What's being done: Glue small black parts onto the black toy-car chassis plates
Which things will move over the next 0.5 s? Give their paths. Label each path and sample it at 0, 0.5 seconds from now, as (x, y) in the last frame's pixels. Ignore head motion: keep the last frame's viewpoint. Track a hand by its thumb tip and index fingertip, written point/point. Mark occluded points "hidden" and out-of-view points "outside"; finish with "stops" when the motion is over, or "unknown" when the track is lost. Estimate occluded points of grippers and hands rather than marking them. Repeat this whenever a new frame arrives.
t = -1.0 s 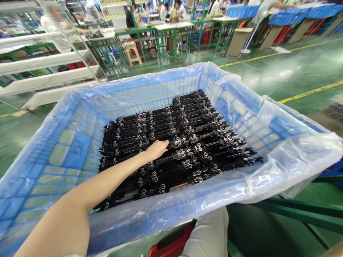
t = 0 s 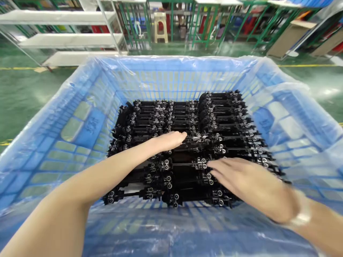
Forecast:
right hand: (210, 168)/(207, 166) (186, 164)/(185, 166)

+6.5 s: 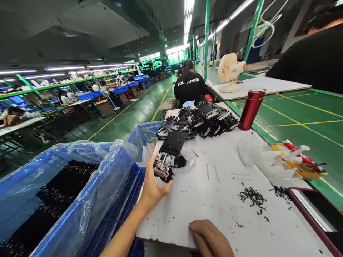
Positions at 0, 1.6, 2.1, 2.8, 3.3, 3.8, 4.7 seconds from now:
black toy-car chassis plate: (170, 153) (216, 223) (209, 218) (208, 213) (211, 209) (210, 207) (210, 206)
glue syringe with blue tip: (294, 153) hidden (274, 152) (304, 160) outside outside outside
left hand: (169, 178)/(156, 154) (197, 219)/(242, 245) (188, 217)/(236, 238) (195, 214)/(226, 227) (197, 213)/(228, 225) (198, 214)/(238, 232) (200, 215)/(236, 229)

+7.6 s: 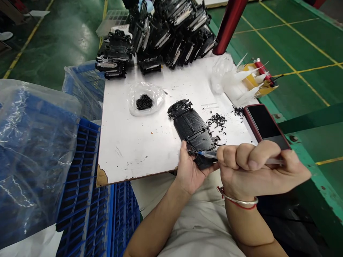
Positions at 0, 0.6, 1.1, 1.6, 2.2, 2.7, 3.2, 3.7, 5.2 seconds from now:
black toy-car chassis plate: (192, 132) (191, 132) (190, 133) (188, 135) (187, 136) (189, 132) (193, 133) (201, 139) (185, 136)
glue syringe with blue tip: (238, 158) (236, 156) (235, 154) (233, 154) (257, 150) (279, 149) (270, 143) (321, 115) (267, 61)
left hand: (185, 141)/(208, 141) (185, 141)/(208, 141) (185, 141)/(206, 140) (184, 141)/(205, 139) (186, 140)/(206, 138) (193, 143)/(206, 139) (194, 141)/(210, 139) (192, 141)/(206, 144) (184, 167)/(170, 151)
right hand: (294, 149)/(257, 172) (287, 144)/(255, 169) (280, 139)/(250, 164) (275, 137)/(250, 160) (266, 136)/(290, 149) (253, 147)/(306, 164) (330, 133)/(311, 150) outside (232, 125)/(229, 124)

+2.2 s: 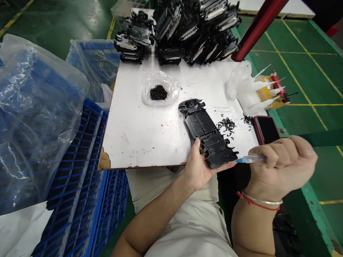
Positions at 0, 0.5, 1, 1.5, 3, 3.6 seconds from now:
black toy-car chassis plate: (205, 133) (208, 129) (213, 130) (219, 138) (202, 132) (206, 129)
glue syringe with blue tip: (268, 158) (289, 160) (283, 153) (341, 134) (295, 75) (295, 75)
left hand: (199, 137)/(221, 139) (206, 141)/(220, 140) (208, 139)/(223, 140) (205, 139)/(217, 144) (192, 163)/(179, 146) (197, 159)/(185, 150)
right hand: (281, 146)/(304, 161) (264, 154)/(315, 178) outside/(326, 165) outside (245, 131)/(241, 130) (228, 124)/(224, 125)

